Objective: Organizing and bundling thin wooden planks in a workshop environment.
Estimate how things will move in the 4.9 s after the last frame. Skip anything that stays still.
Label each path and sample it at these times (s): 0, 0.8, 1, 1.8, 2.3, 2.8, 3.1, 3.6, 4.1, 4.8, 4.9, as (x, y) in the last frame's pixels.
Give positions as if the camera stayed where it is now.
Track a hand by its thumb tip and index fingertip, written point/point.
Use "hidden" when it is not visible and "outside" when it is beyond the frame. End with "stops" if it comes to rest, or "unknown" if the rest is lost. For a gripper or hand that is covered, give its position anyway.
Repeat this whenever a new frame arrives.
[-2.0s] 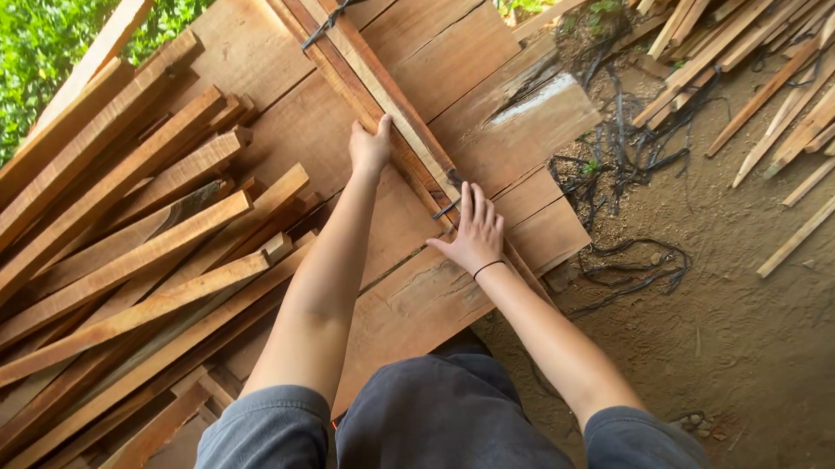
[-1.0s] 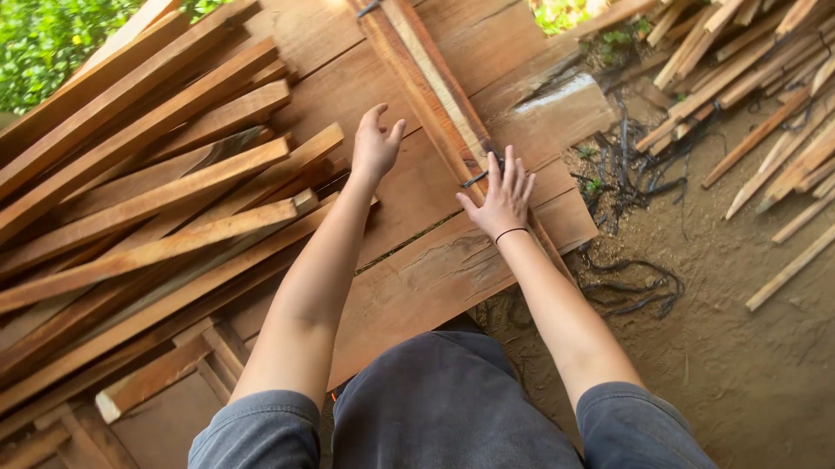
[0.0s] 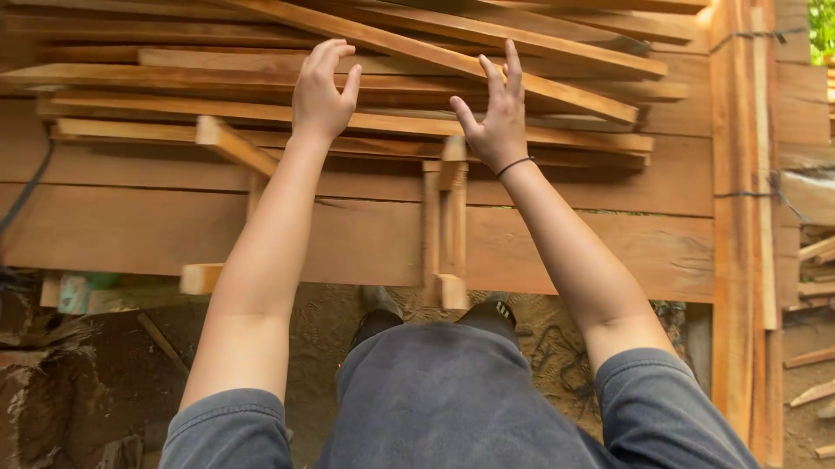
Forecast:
thin orange wooden plank: (437, 55) (437, 55) (437, 55) (437, 55) (437, 55) outside outside outside (342, 54) (375, 119) (375, 131)
left hand: (354, 65)/(351, 46) (225, 36)/(240, 89) (216, 24)/(227, 80) (236, 51)/(250, 89) (260, 38)/(260, 51) (302, 11)/outside (296, 13)/outside (310, 29)/(294, 6) (341, 82)/(326, 69) (351, 143)/(353, 129) (357, 152)/(361, 134)
right hand: (456, 96)/(483, 54) (442, 34)/(465, 76) (448, 14)/(470, 61) (456, 28)/(473, 57) outside outside outside (347, 20)/(383, 11) (371, 76)/(377, 43) (389, 137)/(399, 120) (393, 144)/(403, 129)

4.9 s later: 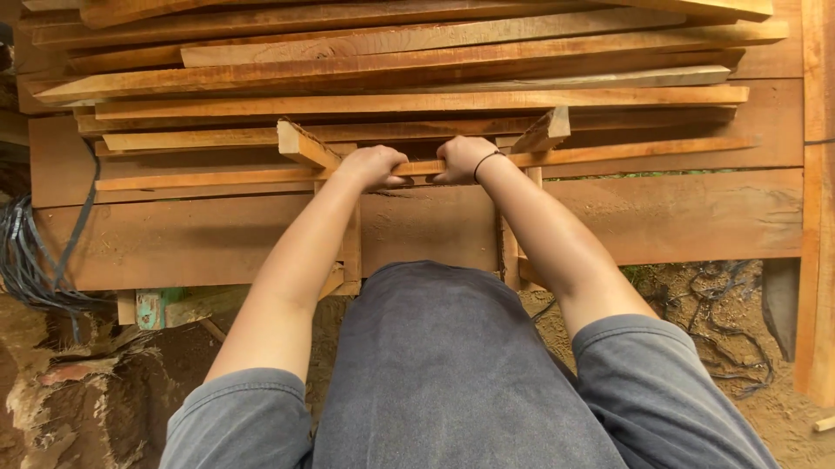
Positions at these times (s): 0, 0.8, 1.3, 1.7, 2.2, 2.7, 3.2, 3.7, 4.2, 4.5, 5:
thin orange wooden plank: (428, 167) (419, 172) (413, 184) (418, 191) (412, 191) (408, 202) (399, 221) (399, 208) (402, 214) (405, 227) (406, 232)
left hand: (399, 183)/(405, 167) (402, 202)/(403, 184) (411, 194)/(402, 181) (409, 205)/(395, 195) (408, 190)/(396, 189) (408, 205)/(400, 193) (391, 231)/(389, 212) (408, 215)/(392, 206) (402, 220)/(391, 207) (401, 233)/(388, 221) (399, 244)/(389, 227)
right hand: (438, 181)/(448, 167) (431, 188)/(446, 184) (430, 196)/(449, 186) (442, 204)/(458, 187) (432, 187)/(446, 187) (430, 204)/(443, 193) (445, 214)/(449, 203) (439, 213)/(447, 202) (425, 223)/(440, 205) (427, 235)/(441, 217) (421, 237)/(437, 227)

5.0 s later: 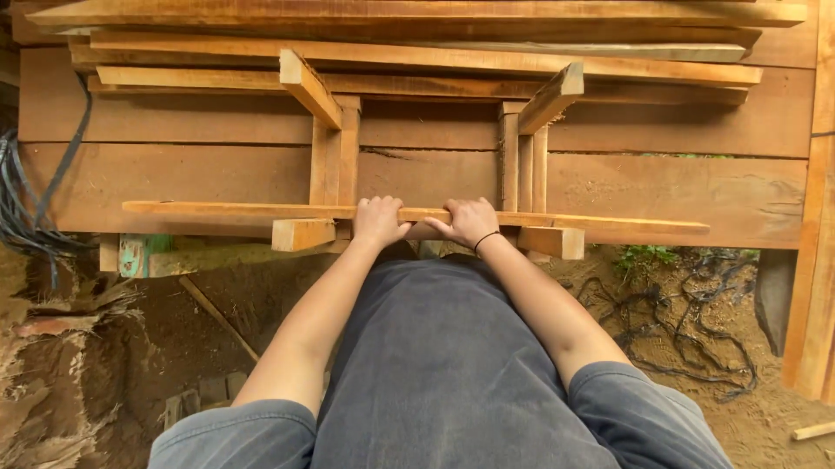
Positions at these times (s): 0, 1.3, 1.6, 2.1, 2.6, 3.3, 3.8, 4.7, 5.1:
short pale wooden plank: outside outside outside outside outside outside outside (449, 111) (446, 140)
left hand: (405, 227)/(398, 209) (412, 208)/(404, 207) (412, 203)/(402, 207) (399, 202)/(392, 204) (416, 188)/(411, 181) (404, 53)/outside (385, 29)/(387, 17) (413, 142)/(417, 126) (403, 162)/(413, 149)
right hand: (430, 222)/(446, 213) (433, 207)/(442, 206) (434, 207)/(444, 204) (458, 193)/(467, 204) (449, 158)/(457, 162) (476, 50)/outside (502, 36)/(510, 21) (475, 144)/(482, 127) (455, 164)/(461, 152)

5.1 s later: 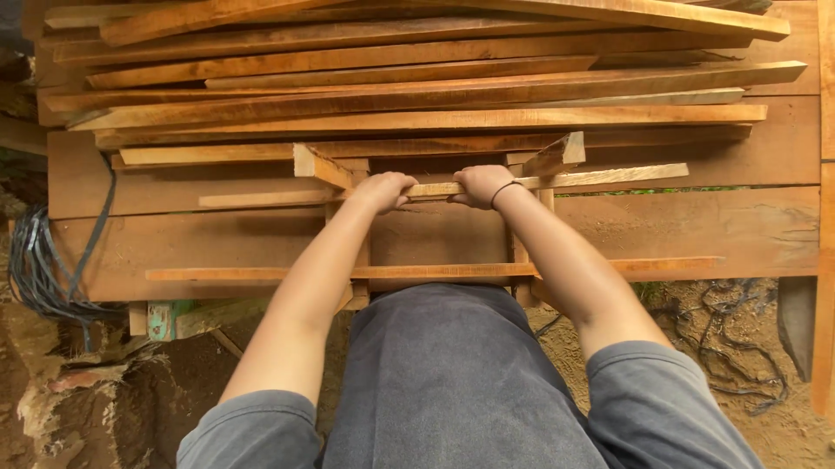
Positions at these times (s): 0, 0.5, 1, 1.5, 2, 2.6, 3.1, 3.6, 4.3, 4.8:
short pale wooden plank: (441, 189) (431, 198) (427, 202) (425, 204) (421, 210) (425, 214) (423, 226) (417, 225) (414, 234) (416, 232)
left hand: (403, 203)/(412, 188) (412, 206)/(412, 194) (416, 207)/(410, 193) (412, 215)/(400, 206) (419, 208)/(400, 207) (422, 215)/(408, 209) (410, 235)/(405, 226) (419, 223)/(403, 222) (406, 237)/(402, 229) (408, 238)/(398, 225)
right hand: (454, 201)/(459, 188) (452, 204)/(458, 193) (441, 209)/(453, 194) (446, 214)/(459, 198) (442, 201)/(461, 199) (446, 215)/(459, 208) (455, 235)/(465, 217) (439, 222)/(455, 220) (443, 234)/(458, 226) (447, 235)/(462, 220)

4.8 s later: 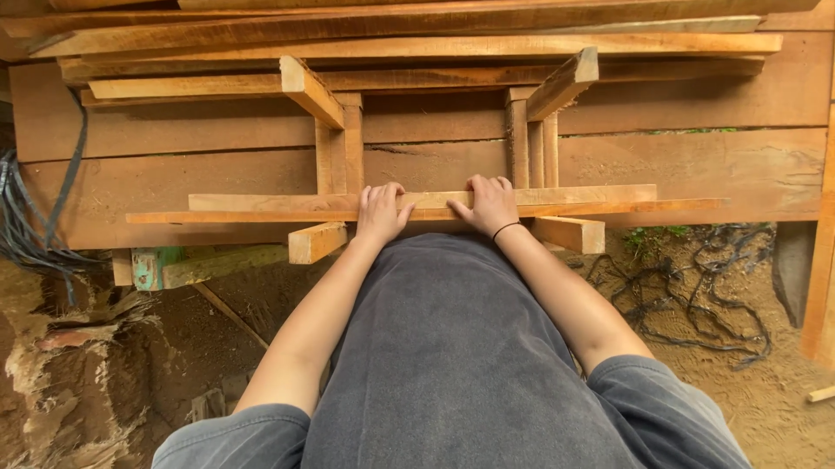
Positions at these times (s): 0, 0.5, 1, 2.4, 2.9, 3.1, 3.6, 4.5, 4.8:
pointed brown wooden plank: (424, 25) (424, 25) (424, 25) outside hidden hidden outside (443, 137) (435, 131)
left hand: (411, 208)/(401, 193) (418, 214)/(403, 201) (415, 198)/(403, 206) (372, 51)/(375, 42) (372, 67)/(368, 51) (407, 72)/(394, 33) (414, 134)/(419, 113) (404, 177)/(409, 163) (406, 173)/(408, 158)
right hand: (451, 204)/(468, 189) (453, 223)/(467, 202) (451, 208)/(463, 200) (503, 41)/(510, 23) (501, 60)/(517, 29) (514, 60)/(530, 40) (489, 126)/(502, 110) (453, 177)/(472, 166) (453, 174)/(472, 164)

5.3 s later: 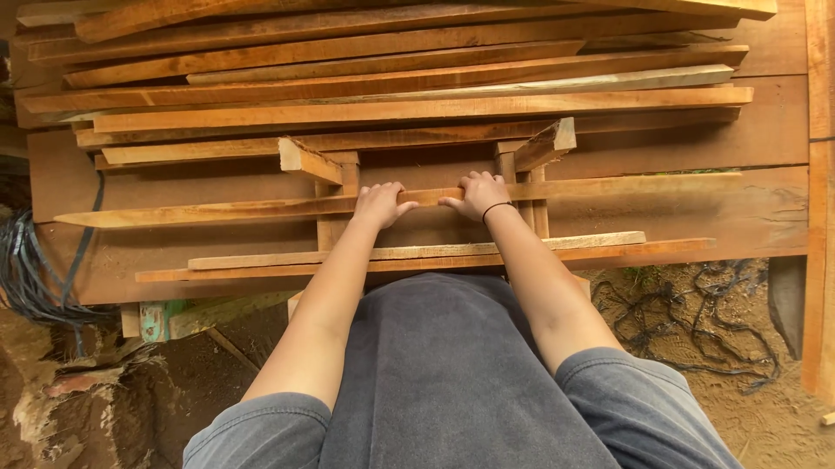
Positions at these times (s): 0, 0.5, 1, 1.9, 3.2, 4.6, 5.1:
pointed brown wooden plank: (411, 199) (398, 205) (406, 212) (402, 227) (391, 225) (408, 229) (408, 229)
long golden wooden plank: (425, 109) (425, 109) (425, 109) (425, 109) (425, 109) (440, 81) (471, 94)
left hand: (414, 204)/(402, 194) (415, 214)/(401, 203) (413, 220)/(403, 211) (404, 220)/(401, 218) (396, 216)/(389, 221) (390, 113)/(383, 91) (414, 119)/(394, 102)
right hand: (442, 200)/(462, 190) (437, 204)/(458, 201) (440, 217)/(455, 208) (447, 225)/(453, 215) (446, 224)/(457, 213) (486, 91)/(489, 80) (485, 91)/(496, 74)

